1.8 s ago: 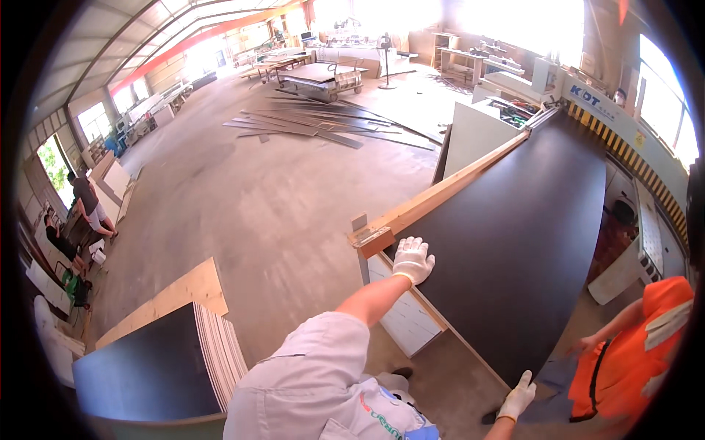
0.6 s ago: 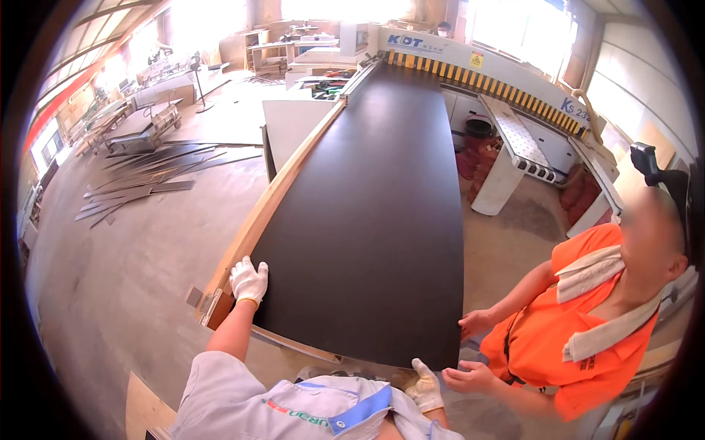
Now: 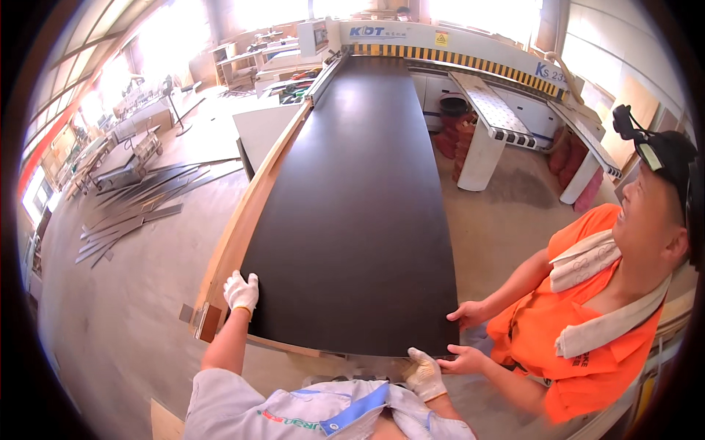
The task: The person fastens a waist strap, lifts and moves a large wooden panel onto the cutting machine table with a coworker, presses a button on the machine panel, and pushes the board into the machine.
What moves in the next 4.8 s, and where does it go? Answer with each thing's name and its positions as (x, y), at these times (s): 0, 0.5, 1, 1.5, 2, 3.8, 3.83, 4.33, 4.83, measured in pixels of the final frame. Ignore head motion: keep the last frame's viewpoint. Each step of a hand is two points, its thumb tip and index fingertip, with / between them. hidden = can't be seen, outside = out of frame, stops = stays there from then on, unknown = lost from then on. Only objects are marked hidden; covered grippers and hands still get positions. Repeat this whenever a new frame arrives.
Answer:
long narrow black panel: (361, 176) (461, 176) (508, 156) (495, 113) (469, 91) (441, 104) (442, 105) (443, 111) (449, 145)
left hand: (253, 275)/(236, 272) (405, 285)/(378, 284) (451, 255)/(450, 256) (419, 168)/(421, 173) (430, 97)/(428, 102) (369, 128)/(369, 137) (369, 132)/(369, 141) (382, 187)/(378, 190) (383, 249)/(394, 248)
right hand: (411, 352)/(408, 347) (501, 321)/(492, 315) (579, 272)/(574, 271) (565, 210)/(573, 218) (513, 131)/(521, 131) (475, 124)/(470, 131) (477, 126)/(472, 133) (456, 159)/(449, 161) (452, 224)/(445, 225)

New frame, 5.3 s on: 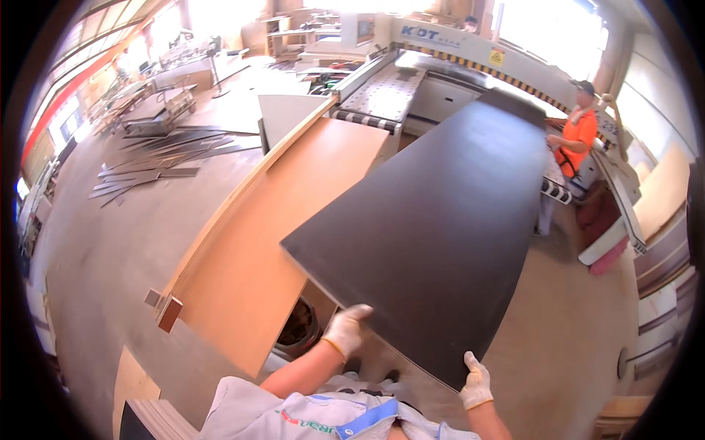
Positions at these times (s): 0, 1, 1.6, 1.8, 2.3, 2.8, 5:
long narrow black panel: (457, 209) (326, 246) (333, 233) (300, 237) (299, 245) (294, 246) (308, 203)
left hand: (359, 299)/(361, 298) (223, 307)/(229, 309) (187, 311)/(181, 294) (191, 297)/(189, 284) (198, 280)/(199, 275) (195, 281)/(195, 276) (211, 276)/(200, 269)
right hand: (467, 352)/(463, 350) (395, 393)/(393, 395) (395, 374)/(393, 374) (396, 373)/(394, 375) (397, 362)/(395, 370) (390, 364)/(391, 378) (392, 361)/(402, 372)

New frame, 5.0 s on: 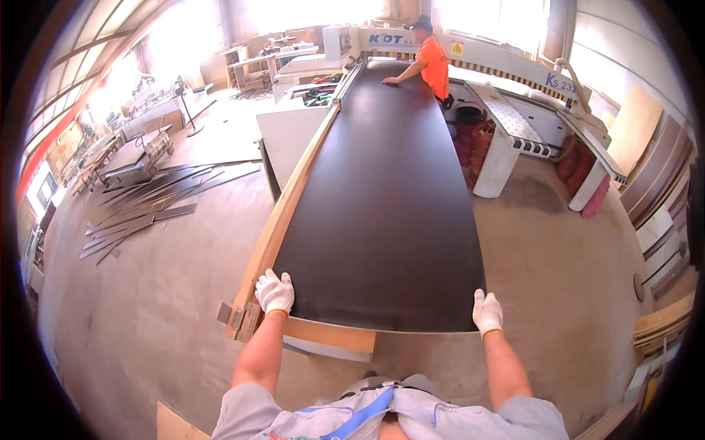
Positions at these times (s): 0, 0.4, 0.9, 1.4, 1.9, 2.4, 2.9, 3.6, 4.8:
long narrow black panel: (383, 176) (402, 173) (406, 172) (406, 173) (413, 185) (416, 198) (410, 182) (409, 178) (406, 177)

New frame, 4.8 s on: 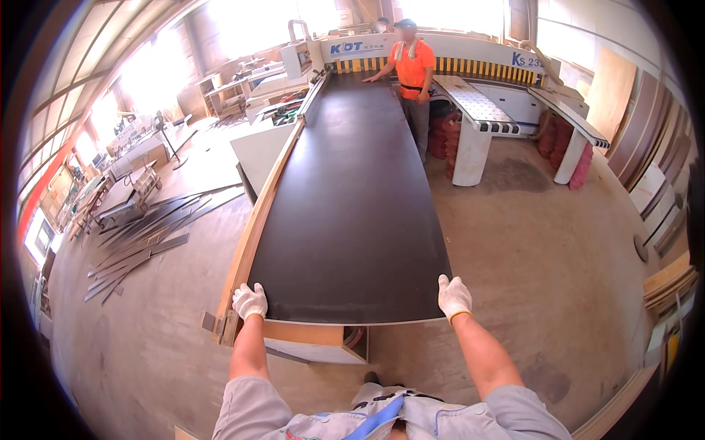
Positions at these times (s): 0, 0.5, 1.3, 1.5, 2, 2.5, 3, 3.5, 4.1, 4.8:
long narrow black panel: (352, 178) (354, 180) (337, 190) (334, 192) (339, 192) (347, 191) (358, 222) (338, 351) outside hidden
left hand: (256, 284)/(244, 288) (256, 285)/(244, 288) (258, 289)/(244, 289) (259, 290)/(244, 290) (258, 290)/(243, 291) (258, 287)/(242, 288) (286, 300)/(277, 307) (256, 404)/(258, 408) outside unknown
right hand: (443, 275)/(453, 286) (443, 276)/(453, 286) (446, 283)/(455, 291) (451, 282)/(451, 292) (450, 281)/(442, 291) (450, 279)/(445, 292) (485, 280)/(476, 295) (510, 381)/(499, 391) outside unknown

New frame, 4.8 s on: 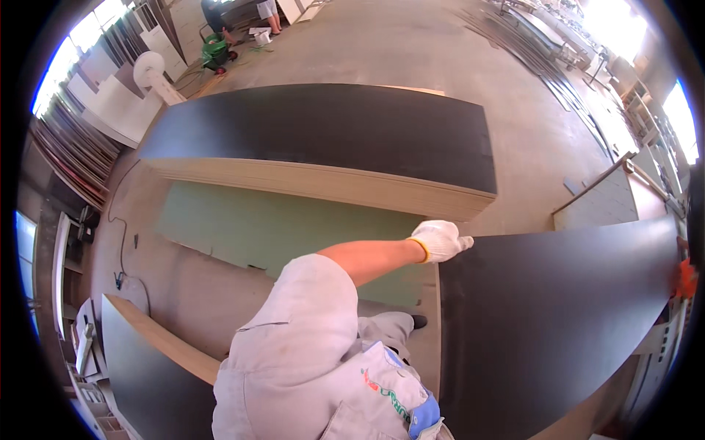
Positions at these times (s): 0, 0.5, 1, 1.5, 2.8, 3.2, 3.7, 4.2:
long narrow black panel: (578, 313) (409, 361) (191, 307) (132, 230) (146, 125) (149, 124) (160, 107) (173, 105)
left hand: (480, 243)/(451, 251) (289, 246)/(279, 251) (190, 240)/(190, 246) (147, 195)/(149, 201) (154, 122)/(155, 124) (155, 128)/(158, 136) (159, 123)/(161, 129) (159, 131)/(162, 134)
right hand: outside outside/(266, 423) (155, 375)/(159, 359) (129, 305)/(136, 308) (131, 186)/(136, 191) (138, 162)/(140, 168) (142, 154)/(143, 159) (142, 150)/(146, 156)

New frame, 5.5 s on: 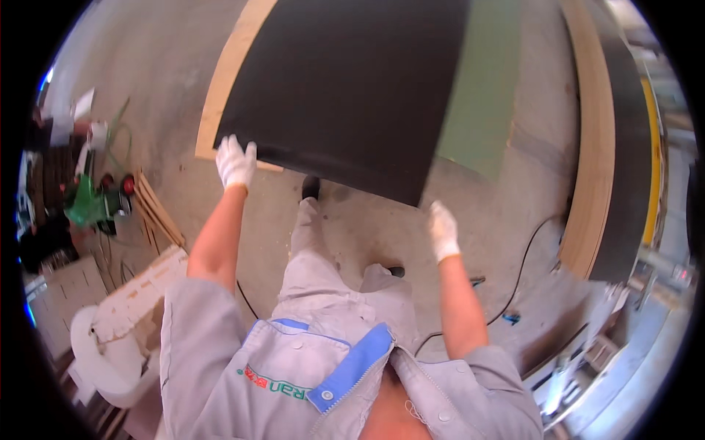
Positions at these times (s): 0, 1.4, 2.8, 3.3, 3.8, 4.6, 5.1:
long narrow black panel: (358, 60) outside stops
large wide black panel: (628, 154) (630, 180) (615, 135) (620, 111) (631, 81) (603, 3) outside
left hand: (250, 152)/(231, 143) (572, 227)/(559, 224) (556, 192)/(563, 201) (578, 139)/(575, 145) (601, 94)/(596, 98) outside outside
right hand: (423, 211)/(424, 208) (587, 257)/(580, 267) (596, 232)/(592, 235) (609, 221)/(605, 223) (618, 194)/(613, 188) (616, 79)/(609, 74) (603, 31)/(598, 29)

